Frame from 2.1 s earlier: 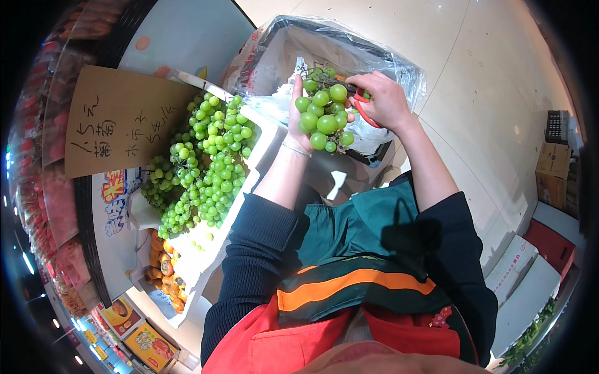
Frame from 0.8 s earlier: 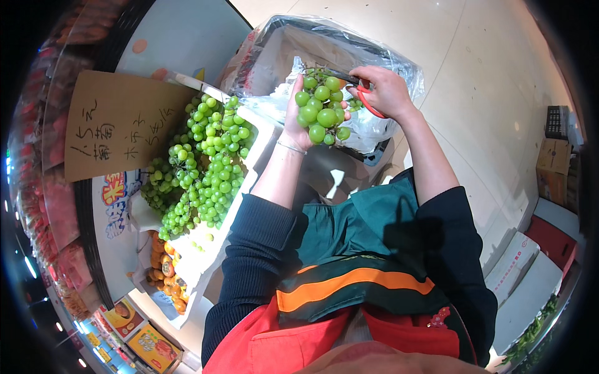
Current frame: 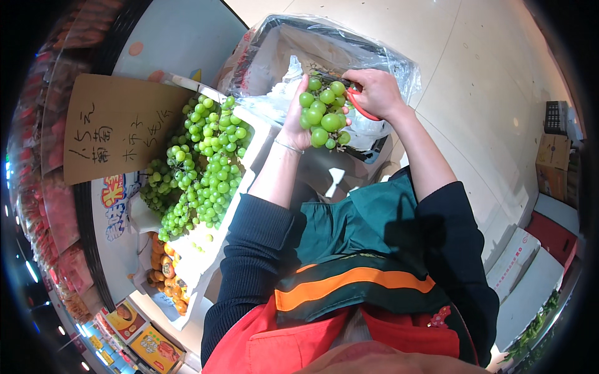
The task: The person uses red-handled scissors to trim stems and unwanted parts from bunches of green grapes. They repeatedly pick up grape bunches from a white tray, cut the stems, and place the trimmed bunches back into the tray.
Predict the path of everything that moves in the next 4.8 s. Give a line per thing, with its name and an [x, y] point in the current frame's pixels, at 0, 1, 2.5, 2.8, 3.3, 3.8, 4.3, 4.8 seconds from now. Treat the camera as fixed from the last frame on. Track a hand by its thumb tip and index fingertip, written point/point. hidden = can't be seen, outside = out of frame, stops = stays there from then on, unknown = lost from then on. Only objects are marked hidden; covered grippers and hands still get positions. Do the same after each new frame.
red-handled scissors: [352, 93] [365, 90] [368, 91] [370, 80] [358, 87] [351, 88] [368, 82] [363, 88]
bunch of green grapes: [324, 110] [323, 109] [309, 104] [303, 105] [328, 115] [328, 116] [324, 104] [321, 109]
left hand: [303, 76]/[344, 90] [302, 74]/[339, 86] [289, 75]/[325, 81] [285, 75]/[322, 83] [313, 79]/[341, 92] [313, 81]/[340, 95] [298, 74]/[330, 81] [300, 75]/[339, 88]
right hand: [347, 89]/[344, 79] [357, 93]/[359, 81] [356, 95]/[360, 81] [356, 83]/[362, 69] [360, 85]/[353, 75] [356, 87]/[351, 78] [353, 85]/[359, 70] [353, 95]/[355, 78]

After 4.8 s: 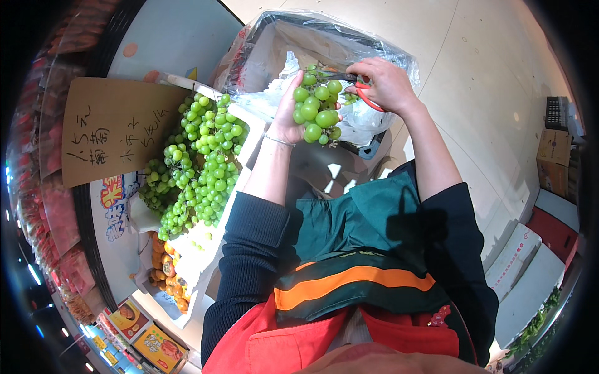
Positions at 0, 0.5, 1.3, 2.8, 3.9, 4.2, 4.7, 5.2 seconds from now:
red-handled scissors: [359, 83] [349, 89] [368, 86] [356, 91] [347, 104] [347, 103] [366, 86] [364, 86]
bunch of green grapes: [317, 105] [319, 112] [314, 98] [316, 107] [314, 106] [312, 106] [302, 109] [306, 110]
left hand: [295, 71]/[335, 84] [302, 75]/[339, 87] [285, 70]/[323, 76] [295, 71]/[333, 78] [297, 75]/[332, 80] [293, 73]/[330, 78] [280, 72]/[320, 86] [284, 73]/[325, 86]
right hand: [350, 90]/[351, 73] [348, 90]/[346, 79] [349, 83]/[358, 67] [354, 94]/[345, 79] [340, 99]/[341, 90] [338, 99]/[339, 90] [346, 89]/[351, 74] [353, 82]/[353, 67]

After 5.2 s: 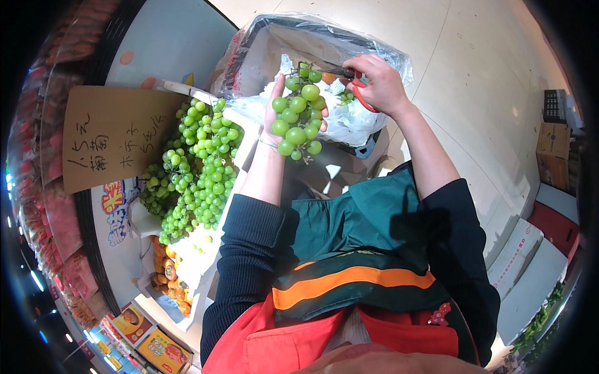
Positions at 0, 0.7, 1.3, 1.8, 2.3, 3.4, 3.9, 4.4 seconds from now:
red-handled scissors: [357, 85] [360, 93] [355, 95] [352, 89] [340, 81] [358, 92] [358, 95] [354, 95]
bunch of green grapes: [299, 111] [313, 104] [314, 109] [313, 115] [316, 114] [319, 105] stops
left hand: [277, 76]/[318, 87] [291, 78]/[322, 83] [291, 76]/[327, 81] [295, 77]/[326, 90] [294, 77]/[329, 91] [321, 89]/[318, 81] stops
right hand: [346, 82]/[346, 67] [340, 97]/[347, 98] [335, 101]/[338, 85] [346, 89]/[342, 76] [337, 82]/[332, 68] [352, 99]/[360, 85] [338, 98]/[351, 109] [333, 94]/[344, 107]

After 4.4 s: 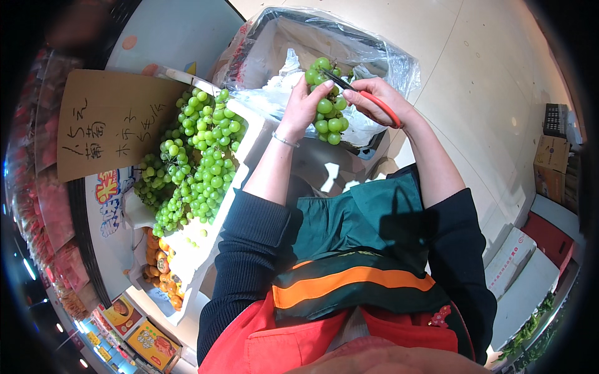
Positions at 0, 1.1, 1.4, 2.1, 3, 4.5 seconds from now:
red-handled scissors: [363, 95] [363, 96] [365, 97] [371, 88] [332, 119] [333, 112]
bunch of green grapes: [328, 104] [326, 104] [324, 102] [287, 95] [282, 97] [285, 92]
left hand: [330, 83]/[327, 75] [310, 72]/[329, 78] [304, 69]/[328, 76] [251, 71]/[297, 65] [241, 87]/[281, 75] [247, 86]/[279, 69]
right hand: [342, 93]/[352, 106] [346, 87]/[351, 106] [348, 89]/[350, 106] [353, 74]/[357, 90] [325, 123]/[322, 108] [316, 112]/[321, 95]

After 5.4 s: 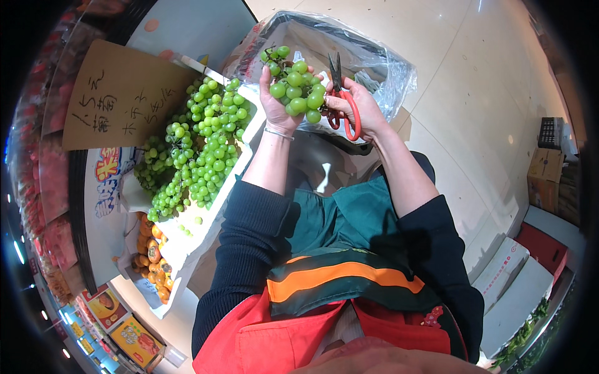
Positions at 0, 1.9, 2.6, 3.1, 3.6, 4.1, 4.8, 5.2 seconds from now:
red-handled scissors: [342, 100] [355, 87] [372, 72] [388, 69] [400, 78] [402, 81] [402, 83] [395, 81]
bunch of green grapes: [294, 85] [301, 83] [293, 83] [162, 152] [164, 216] [189, 213] stops
left hand: [259, 69]/[302, 63] [269, 71]/[303, 66] [260, 72]/[298, 64] [145, 148]/[166, 119] [149, 207]/[159, 200] [174, 201]/[184, 202] [197, 235]/[195, 226] [188, 233]/[188, 226]
right hand: [324, 97]/[327, 88] [346, 73]/[349, 74] [365, 59]/[368, 58] [382, 54]/[377, 60] [393, 66]/[392, 64] [391, 71]/[390, 69] [394, 75]/[392, 71] [384, 74]/[385, 72]

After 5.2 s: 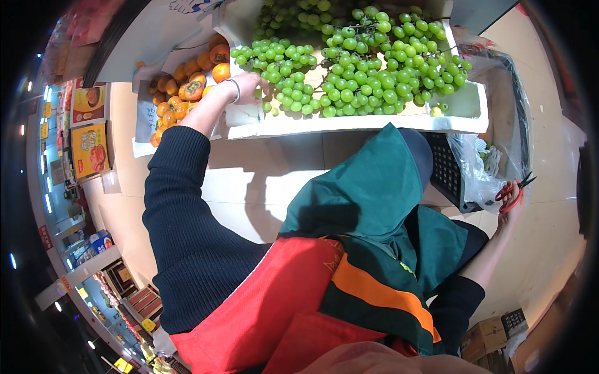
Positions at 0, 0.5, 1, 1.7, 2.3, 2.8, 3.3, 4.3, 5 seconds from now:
red-handled scissors: [513, 193] [512, 194] [512, 192] [510, 194] [511, 205] [510, 204] [509, 200] [517, 217] [522, 223]
left hand: [255, 102]/[261, 95] [259, 104]/[260, 97] [291, 117]/[276, 111] [277, 112]/[271, 111] [432, 106]/[431, 105] [431, 114]/[428, 111] [437, 111]/[440, 109] [464, 188]/[468, 168] [466, 166]/[474, 167]
right hand: [514, 182]/[515, 180] [514, 180]/[514, 179] [513, 181]/[513, 178] [510, 179]/[510, 178] [511, 192]/[511, 188] [510, 190]/[510, 186] [508, 186]/[509, 184] [518, 205]/[518, 204] [522, 210]/[521, 208]

